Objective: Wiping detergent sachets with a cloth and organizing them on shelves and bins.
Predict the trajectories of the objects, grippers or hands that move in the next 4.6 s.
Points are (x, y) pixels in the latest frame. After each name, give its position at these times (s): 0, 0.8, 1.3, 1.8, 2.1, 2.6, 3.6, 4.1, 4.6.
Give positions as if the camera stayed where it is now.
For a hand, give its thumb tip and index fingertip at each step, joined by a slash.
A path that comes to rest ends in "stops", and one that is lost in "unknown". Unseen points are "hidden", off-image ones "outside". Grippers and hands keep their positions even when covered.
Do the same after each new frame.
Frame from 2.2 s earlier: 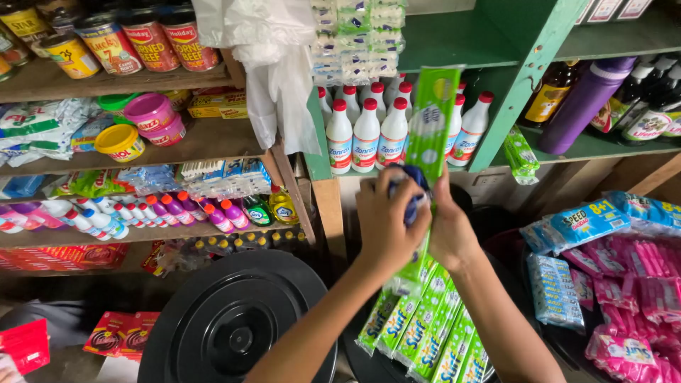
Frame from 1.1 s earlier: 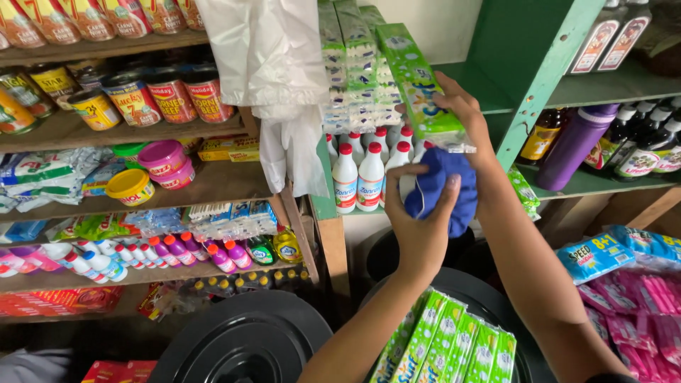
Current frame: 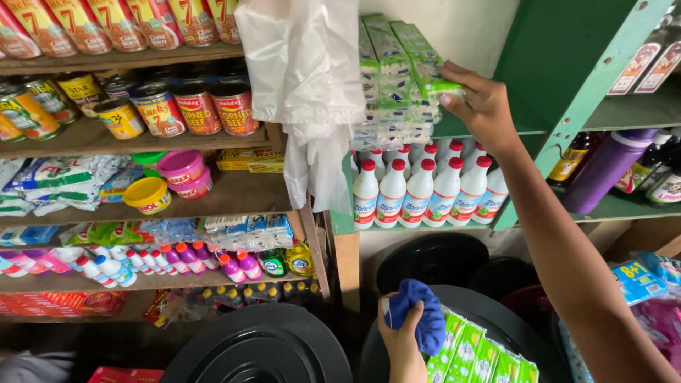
blue cloth: (419, 313) (417, 329) (420, 363) outside outside outside outside outside outside
green Surf detergent bar pack: (425, 60) (408, 35) hidden hidden hidden hidden hidden hidden hidden
green Surf detergent bar pack: (505, 368) (505, 368) (505, 368) (505, 368) (505, 368) (503, 339) outside outside outside
left hand: (421, 305)/(405, 297) (416, 318)/(405, 313) (420, 359)/(406, 343) outside outside outside outside outside outside
right hand: (440, 100)/(442, 73) (426, 71)/(421, 47) (463, 209)/(473, 176) outside outside outside outside outside outside

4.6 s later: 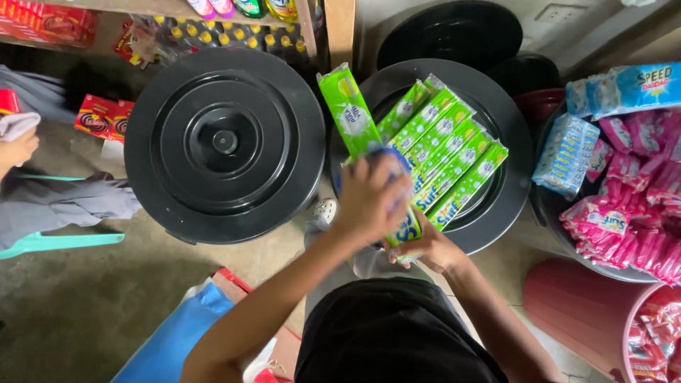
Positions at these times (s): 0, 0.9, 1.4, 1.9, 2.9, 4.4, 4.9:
blue cloth: (383, 168) outside outside outside (390, 86) (360, 157) (333, 142)
green Surf detergent bar pack: (365, 149) outside outside outside outside (419, 9) outside
left hand: (407, 197)/(407, 183) outside outside outside (425, 105)/(415, 81) (387, 139)/(372, 136) (350, 118)/(327, 117)
right hand: (395, 254)/(389, 219) (378, 195)/(375, 153) (403, 136)/(389, 139) (424, 113)/(409, 114) (428, 45)/(443, 52) (423, 54)/(432, 40) (378, 48)/(399, 25)

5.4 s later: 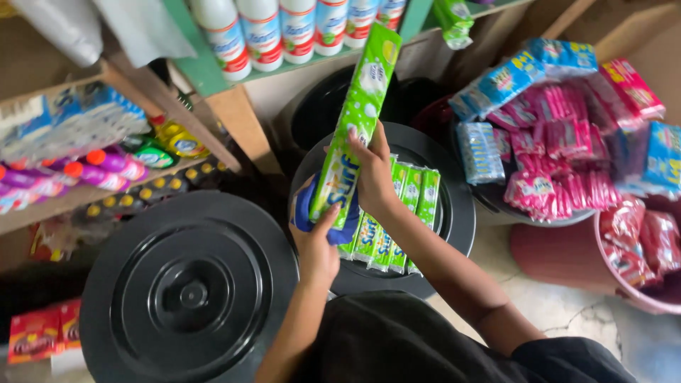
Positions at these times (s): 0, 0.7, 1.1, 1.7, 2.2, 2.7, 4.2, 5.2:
blue cloth: (322, 211) (401, 63) (385, 150) (255, 61) outside outside outside (321, 271)
green Surf detergent bar pack: (355, 130) (404, 98) (421, 74) outside outside outside outside hidden
left hand: (342, 201)/(318, 183) (436, 91)/(430, 46) (404, 162)/(396, 135) (304, 44)/(277, 10) outside outside outside (317, 262)/(313, 261)
right hand: (350, 131)/(357, 116) (424, 103)/(412, 78) (439, 87)/(428, 69) (319, 46)/outside outside outside outside (421, 250)/(421, 237)

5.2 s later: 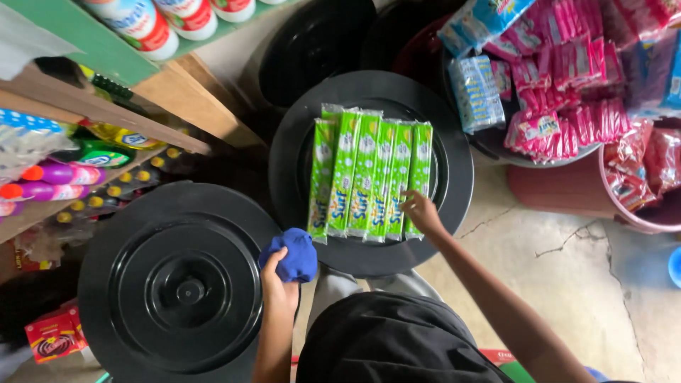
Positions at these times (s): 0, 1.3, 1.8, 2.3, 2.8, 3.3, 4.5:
blue cloth: (292, 255) (383, 259) (425, 188) (299, 149) (225, 112) (253, 97) (373, 200)
green Surf detergent bar pack: (419, 176) (498, 174) (489, 228) (406, 260) (304, 245) (315, 226) (423, 218)
left hand: (285, 247)/(282, 245) (381, 248)/(358, 237) (462, 203)/(450, 188) (338, 152)/(336, 139) (267, 122)/(263, 107) (294, 113)/(291, 99) (409, 176)/(363, 159)
right hand: (400, 209)/(399, 194) (449, 204)/(451, 186) (471, 279)/(440, 225) (431, 286)/(395, 226) (377, 279)/(351, 211) (372, 273)/(355, 199) (408, 217)/(393, 185)

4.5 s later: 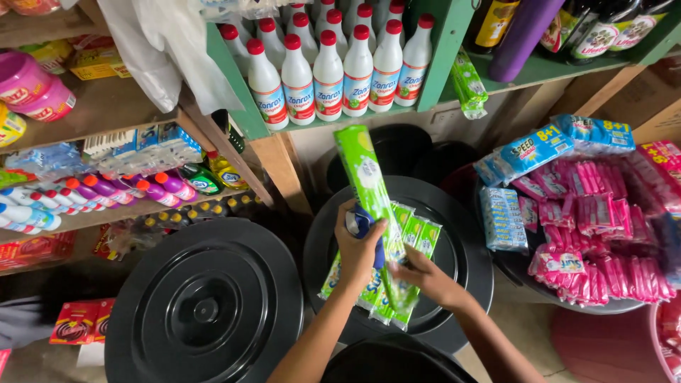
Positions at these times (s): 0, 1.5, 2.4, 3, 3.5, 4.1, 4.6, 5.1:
blue cloth: (366, 232) (390, 215) (371, 185) (317, 107) (210, 20) (199, 30) (222, 1) (237, 0)
green Surf detergent bar pack: (377, 213) (435, 120) (401, 119) (353, 170) (306, 111) outside outside outside
left hand: (394, 220)/(366, 203) (405, 208)/(387, 195) (405, 199)/(402, 181) (356, 112)/(341, 97) outside (242, 34)/outside outside outside
right hand: (397, 268)/(391, 241) (422, 127)/(430, 128) (430, 118)/(423, 95) (350, 183)/(351, 136) (307, 122)/(307, 72) outside outside outside

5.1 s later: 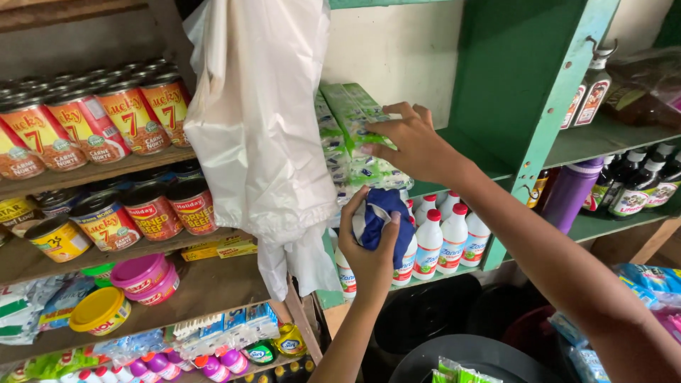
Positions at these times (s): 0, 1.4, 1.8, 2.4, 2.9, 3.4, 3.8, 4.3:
blue cloth: (384, 221) outside outside outside outside outside (606, 332) (547, 287)
left hand: (399, 212)/(369, 187) outside outside outside outside outside (628, 360)/(622, 338) (565, 295)/(559, 283)
right hand: (361, 147)/(365, 129) outside outside outside outside outside outside outside

